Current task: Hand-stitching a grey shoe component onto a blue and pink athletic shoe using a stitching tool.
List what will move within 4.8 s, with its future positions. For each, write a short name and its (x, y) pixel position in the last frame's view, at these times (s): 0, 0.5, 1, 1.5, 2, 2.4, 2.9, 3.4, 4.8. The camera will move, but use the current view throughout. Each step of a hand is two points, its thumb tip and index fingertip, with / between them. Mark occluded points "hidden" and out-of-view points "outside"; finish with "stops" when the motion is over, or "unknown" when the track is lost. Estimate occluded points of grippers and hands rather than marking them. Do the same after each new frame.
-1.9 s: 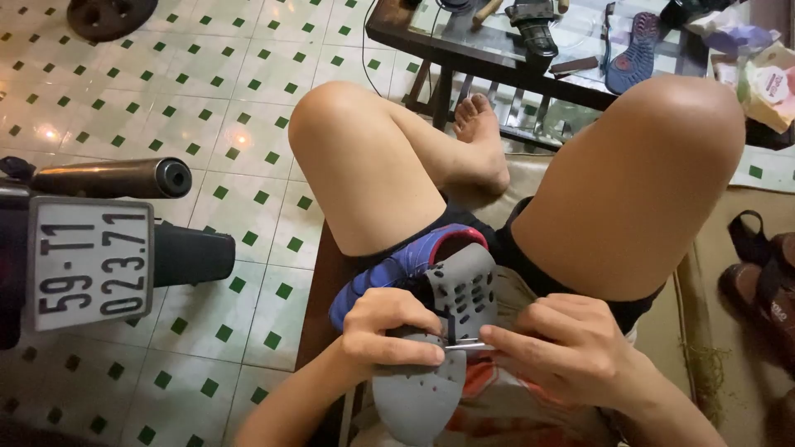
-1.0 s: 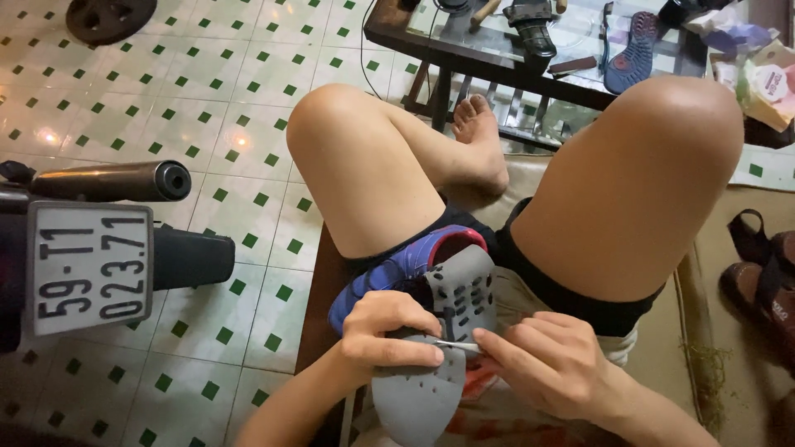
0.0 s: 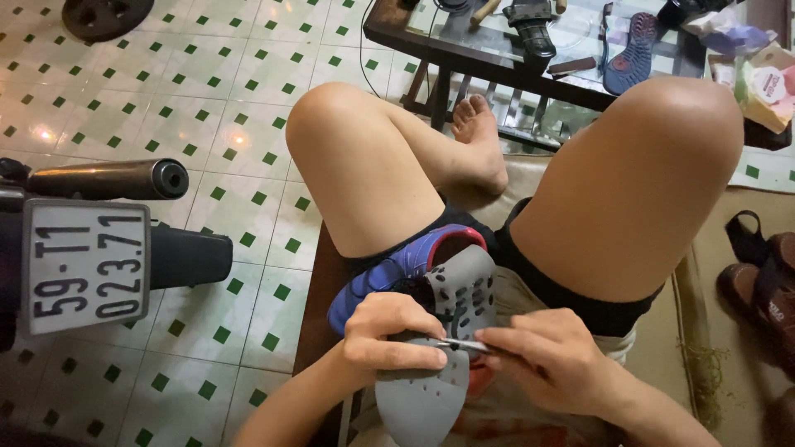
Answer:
grey perforated shoe component: (432, 371) (433, 373) (435, 379) (435, 376) (439, 373) (437, 368) (428, 332) (428, 284) (430, 292)
metal stitching tool: (471, 345) (470, 349) (470, 355) (468, 352) (472, 348) (474, 345) (475, 310) (471, 296) (555, 225)
black lace: (452, 332) (455, 336) (459, 340) (454, 339) (455, 334) (455, 331) (457, 304) (455, 301) (492, 253)
left hand: (430, 360)/(445, 360) (432, 364)/(447, 363) (433, 366)/(452, 366) (430, 365)/(448, 363) (437, 362)/(451, 362) (440, 354)/(451, 356) (392, 303)/(439, 321) (422, 289)/(421, 281) (425, 293)/(423, 282)
right hand: (490, 359)/(478, 335) (491, 354)/(471, 357) (491, 356)/(486, 377) (490, 361)/(469, 360) (487, 351)/(486, 329) (492, 359)/(485, 332) (498, 317)/(485, 327) (488, 298)/(474, 310) (584, 243)/(576, 236)

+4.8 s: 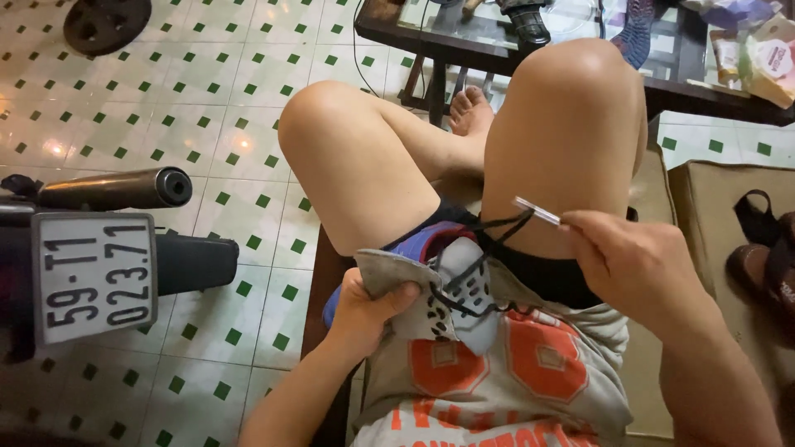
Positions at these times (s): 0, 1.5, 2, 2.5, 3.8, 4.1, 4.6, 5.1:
grey perforated shoe component: (422, 288) (386, 339) (399, 287) (396, 291) (396, 297) (402, 299) (399, 296) (393, 301)
metal stitching tool: (545, 215) (551, 86) (507, 178) (463, 268) (463, 273) (449, 275) (460, 257) (449, 303)
black lace: (484, 246) (482, 193) (442, 209) (402, 225) stops
left hand: (416, 289)/(416, 278) (360, 334)/(390, 335) (388, 277)/(391, 276) (389, 283)/(392, 285) (398, 307)/(400, 301) (401, 306)/(405, 301) (401, 304)/(404, 303) (408, 306)/(407, 293)
right hand: (574, 232)/(567, 225) (549, 66)/(540, 67) unknown

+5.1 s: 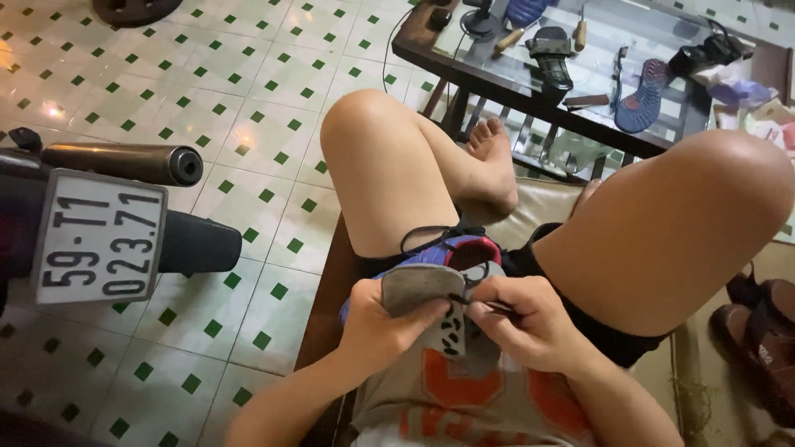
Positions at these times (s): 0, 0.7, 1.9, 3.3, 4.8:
grey perforated shoe component: (430, 298) (433, 295) (439, 291) (450, 293) (450, 292)
left hand: (445, 305)/(443, 293) (436, 292)/(439, 291) (433, 292)/(437, 301) (457, 295)/(463, 298) (452, 294)/(444, 321)
right hand: (474, 307)/(482, 321) (503, 304)/(493, 284) (494, 320)/(491, 293) (512, 311)/(498, 291) (511, 299)/(505, 293)

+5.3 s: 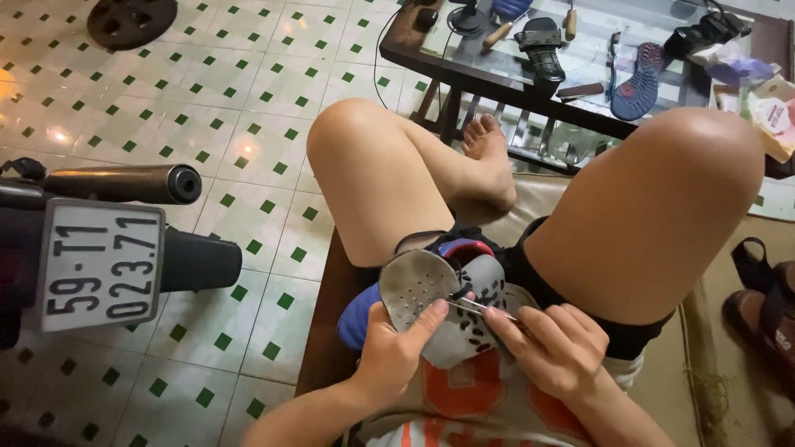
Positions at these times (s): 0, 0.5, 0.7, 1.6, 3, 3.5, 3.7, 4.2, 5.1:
grey perforated shoe component: (435, 302) (468, 296) (464, 295) (467, 308) (465, 300) (470, 311) stops
metal stitching tool: (479, 308) (513, 311) (501, 310) (509, 309) (510, 310) (510, 316) (509, 315) (509, 316) (522, 313)
left hand: (444, 303)/(458, 298) (484, 297)/(500, 291) (474, 298)/(485, 306) (478, 304)/(499, 296) (470, 300)/(489, 298) (479, 306)/(500, 301) (472, 306)/(488, 309) (474, 310)/(497, 306) (477, 306)/(501, 299)
right hand: (503, 313)/(492, 307) (533, 325)/(519, 305) (526, 323)/(520, 311) (537, 328)/(517, 309) (538, 325)/(536, 312) (531, 333)/(509, 321) (534, 329)/(536, 314) (533, 334)/(531, 315) (541, 321)/(537, 319)

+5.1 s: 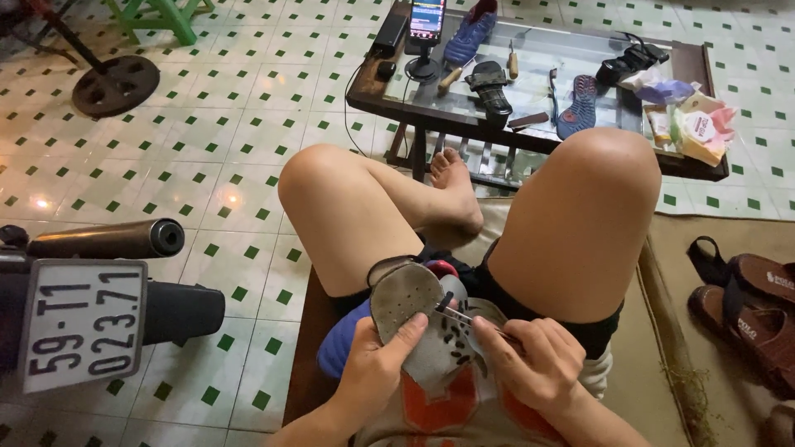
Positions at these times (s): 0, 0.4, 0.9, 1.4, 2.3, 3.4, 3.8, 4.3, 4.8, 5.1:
metal stitching tool: (467, 319) (468, 321) (461, 313) (460, 319) (466, 320) (459, 315) (467, 317) (500, 322) (466, 313) (460, 311)
left hand: (427, 317)/(449, 308) (427, 316)/(450, 309) (429, 319)/(448, 318) (429, 319)/(449, 314) (428, 317)/(450, 311) (425, 320)/(437, 328) (422, 316)/(428, 336) (421, 310)/(440, 309) (415, 302)/(431, 291) (417, 306)/(433, 302)
right hand: (486, 325)/(478, 322) (481, 332)/(462, 322) (483, 330)/(471, 317) (484, 331)/(475, 317) (481, 331)/(463, 328) (478, 329)/(470, 318) (485, 327)/(480, 308) (501, 325)/(488, 315) (503, 331)/(467, 315) (495, 330)/(464, 313)

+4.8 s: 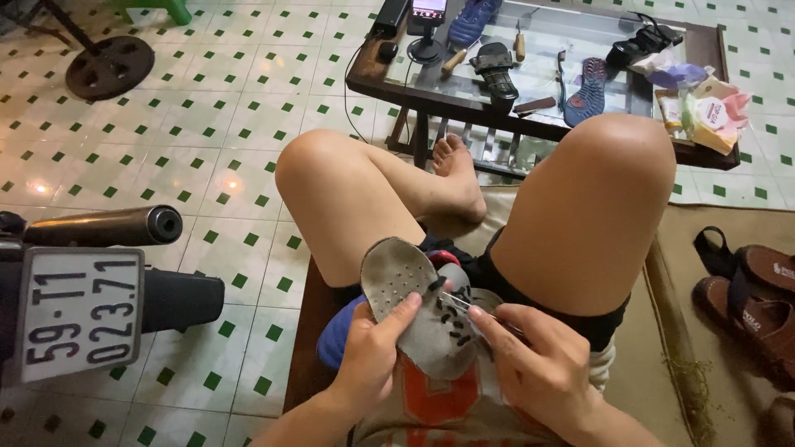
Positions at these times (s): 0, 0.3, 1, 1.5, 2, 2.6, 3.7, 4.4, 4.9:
left hand: (419, 295)/(435, 284) (420, 299)/(437, 295) (429, 307)/(451, 294) stops
right hand: (511, 327)/(474, 310) (503, 326)/(471, 308) (478, 316)/(474, 303) (479, 318)/(471, 304) (479, 318)/(470, 302) (476, 314)/(470, 303) (484, 309)/(477, 301) (480, 316)/(465, 311) (486, 308)/(477, 305)

